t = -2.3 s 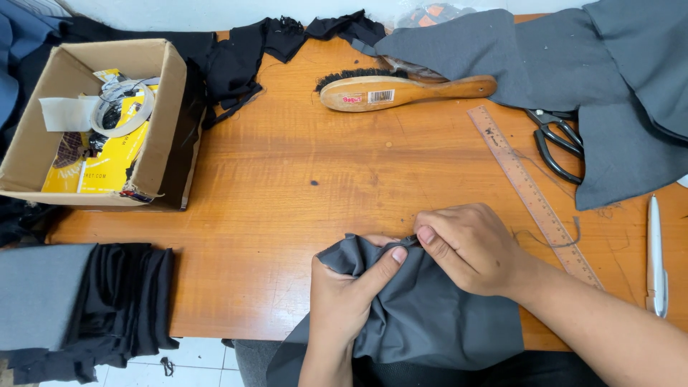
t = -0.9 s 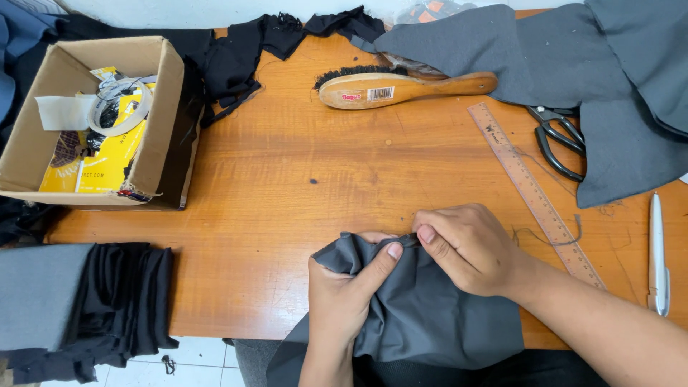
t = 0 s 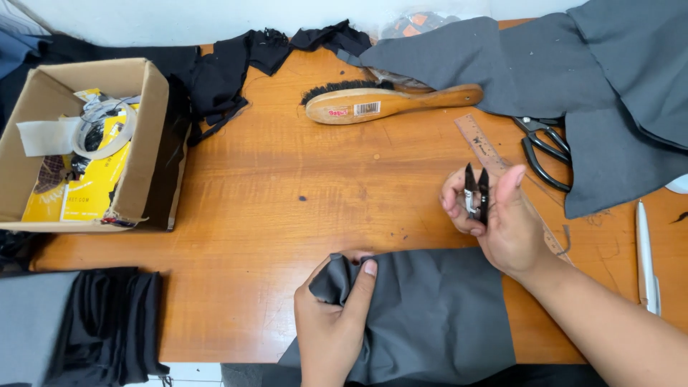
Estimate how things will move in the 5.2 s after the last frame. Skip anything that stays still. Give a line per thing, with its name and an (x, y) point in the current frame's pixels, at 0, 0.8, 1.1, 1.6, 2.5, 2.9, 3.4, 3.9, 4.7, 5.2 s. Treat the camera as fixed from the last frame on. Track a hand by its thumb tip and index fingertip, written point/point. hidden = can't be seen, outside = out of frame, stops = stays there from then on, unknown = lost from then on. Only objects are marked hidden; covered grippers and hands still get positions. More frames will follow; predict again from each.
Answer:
dark gray fabric piece: (417, 312) (415, 313) (403, 327) (388, 320) (385, 328) stops
small black thread snips: (476, 197) (451, 212) (419, 219) (388, 246) (374, 267) (376, 270) (376, 269) (376, 268) stops
left hand: (369, 264)/(373, 266) (372, 271)/(371, 269) (359, 276)/(357, 276) (361, 275)/(349, 275) (360, 274)/(349, 272) (363, 276)/(350, 275) (365, 275)/(351, 275) (366, 276)/(353, 273) (360, 273)/(358, 265) (358, 272)/(359, 278)
right hand: (522, 168)/(449, 211) (462, 197)/(418, 219) (434, 224)/(389, 225) (388, 256)/(365, 241) (380, 262)/(402, 285) (382, 263)/(399, 283) (384, 261)/(402, 282) (384, 260)/(409, 281) (385, 255)/(410, 276) (384, 254)/(411, 278)

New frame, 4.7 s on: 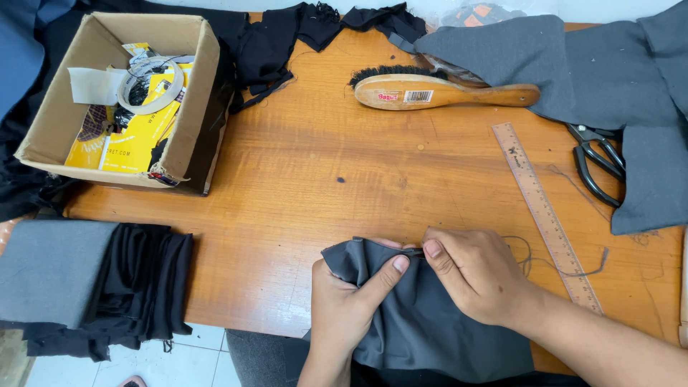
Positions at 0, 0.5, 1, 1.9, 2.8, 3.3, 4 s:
left hand: (405, 259)/(403, 251) (403, 258)/(402, 264) (404, 257)/(404, 259) (407, 259)/(391, 292) (412, 263)/(402, 283) (413, 264)/(395, 290) (407, 260)/(379, 295)

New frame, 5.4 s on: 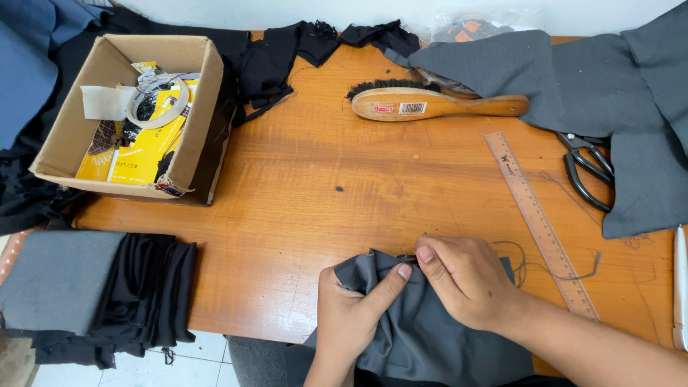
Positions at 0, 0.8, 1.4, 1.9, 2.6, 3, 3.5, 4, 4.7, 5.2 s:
left hand: (406, 266)/(395, 294) (409, 267)/(388, 302) (412, 267)/(361, 303) (413, 269)/(363, 305) (414, 270)/(369, 304) (397, 259)/(369, 299) (403, 262)/(377, 300) (404, 263)/(389, 296) (399, 259)/(386, 292) (400, 260)/(389, 290)

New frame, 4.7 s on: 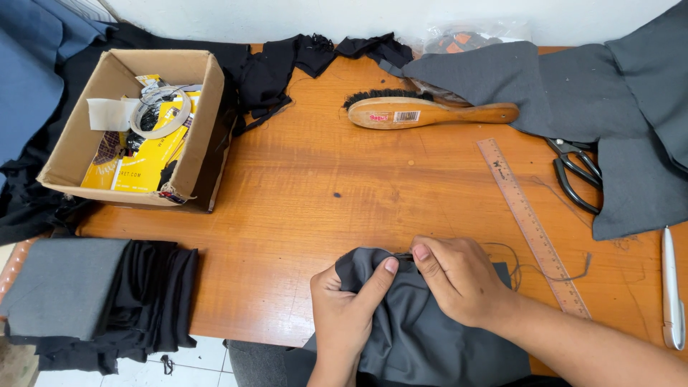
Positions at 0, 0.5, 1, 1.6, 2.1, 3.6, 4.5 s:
left hand: (394, 261)/(382, 293) (395, 262)/(384, 291) (397, 263)/(379, 296) (400, 266)/(390, 295) (395, 262)/(389, 279) (395, 264)/(379, 295) (399, 264)/(382, 296)

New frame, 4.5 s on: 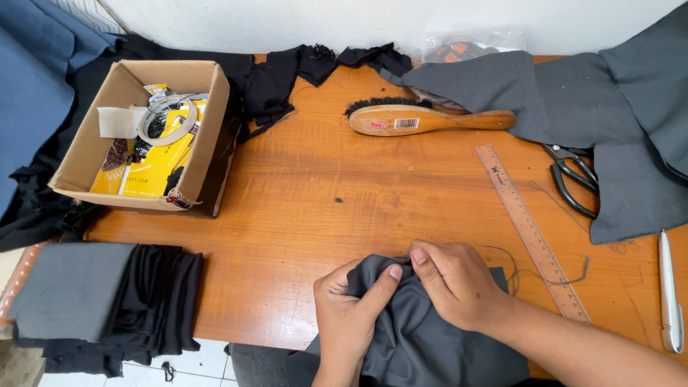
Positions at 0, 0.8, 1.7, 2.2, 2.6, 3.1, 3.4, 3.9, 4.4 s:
left hand: (399, 266)/(382, 298) (395, 265)/(393, 284) (400, 266)/(405, 265) (390, 264)/(392, 265) (392, 264)/(394, 260) (392, 265)/(396, 262) stops

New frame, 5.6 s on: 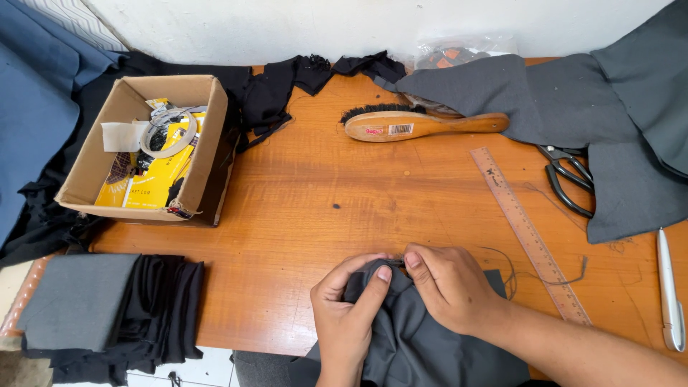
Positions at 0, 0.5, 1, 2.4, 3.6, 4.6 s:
left hand: (387, 269)/(390, 258) (385, 270)/(389, 268) (384, 270)/(385, 264) (393, 273)/(394, 266) (381, 269)/(390, 275) (387, 268)/(395, 271)

